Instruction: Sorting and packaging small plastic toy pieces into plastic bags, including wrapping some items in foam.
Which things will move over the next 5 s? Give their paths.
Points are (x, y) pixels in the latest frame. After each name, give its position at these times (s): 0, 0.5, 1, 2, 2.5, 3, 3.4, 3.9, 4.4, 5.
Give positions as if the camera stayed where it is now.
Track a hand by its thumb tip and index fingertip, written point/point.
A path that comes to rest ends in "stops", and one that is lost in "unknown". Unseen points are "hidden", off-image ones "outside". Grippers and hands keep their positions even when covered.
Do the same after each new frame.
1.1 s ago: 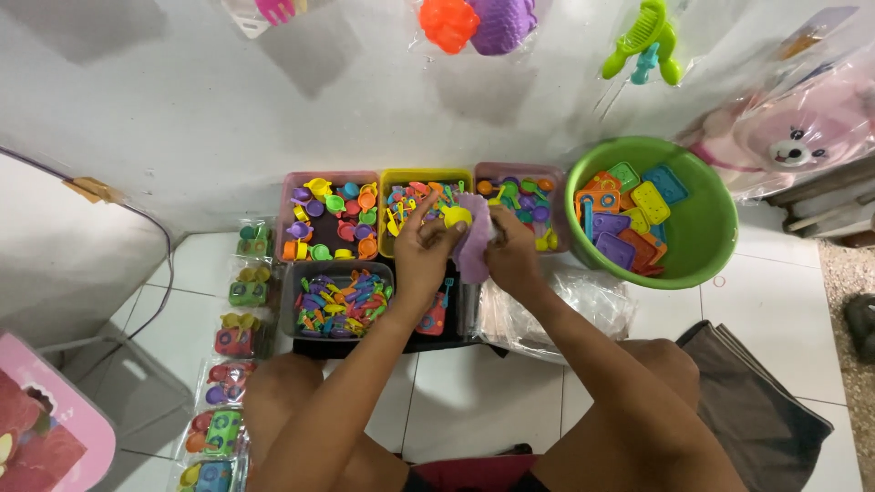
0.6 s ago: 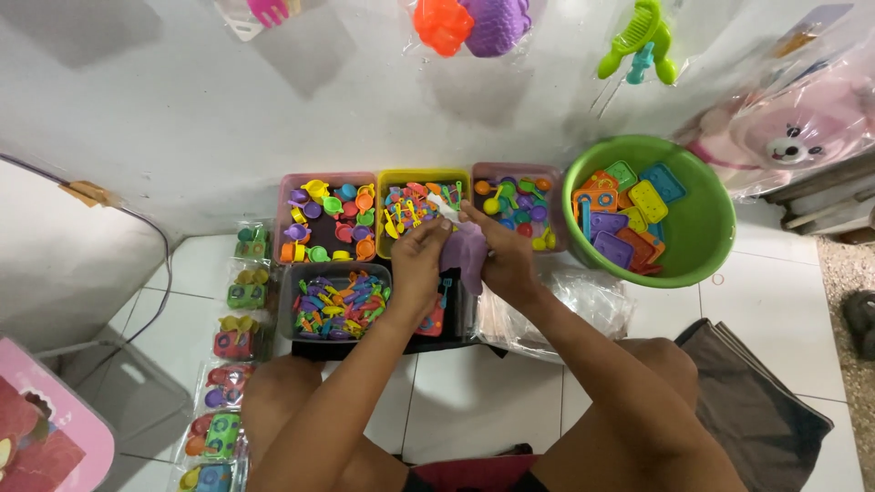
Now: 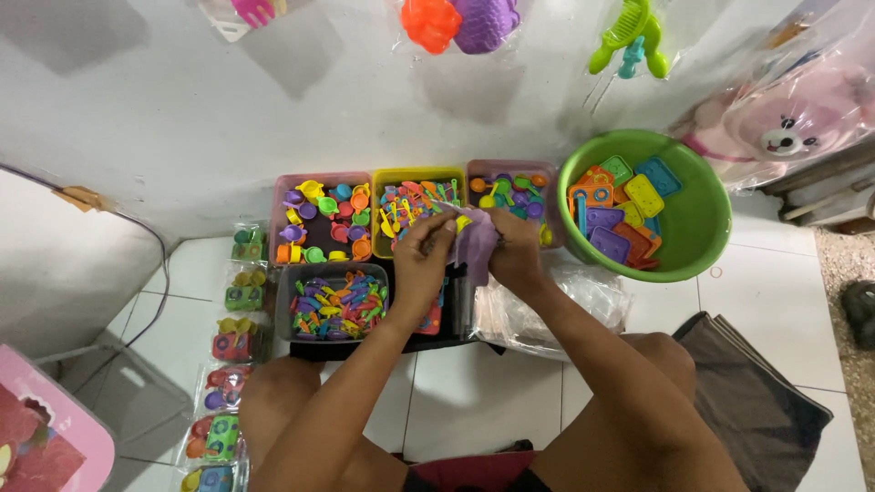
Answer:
purple and grey cloth: (477, 245) (473, 253) (480, 256) (486, 245) (492, 214) (489, 242) (523, 218) (581, 221) (483, 271) (410, 281)
small yellow toy cup: (462, 223) (465, 227) (463, 234) (466, 234) (449, 217) (457, 228) (457, 240) (434, 276) hidden hidden
left hand: (452, 224)/(454, 216) (458, 234)/(461, 235) (458, 233)/(461, 238) (465, 237)/(468, 218) (443, 224)/(440, 206) (456, 242)/(458, 215) (456, 247)/(461, 225) (434, 288)/(427, 278) (418, 254)/(461, 261) (360, 256)/(370, 262)
right hand: (472, 234)/(470, 213) (473, 235)/(472, 230) (477, 244)/(472, 233) (477, 229)/(479, 224) (499, 240)/(485, 215) (458, 248)/(462, 234) (530, 198)/(510, 200) (595, 209)/(573, 186) (504, 252)/(477, 231) (435, 261)/(434, 241)

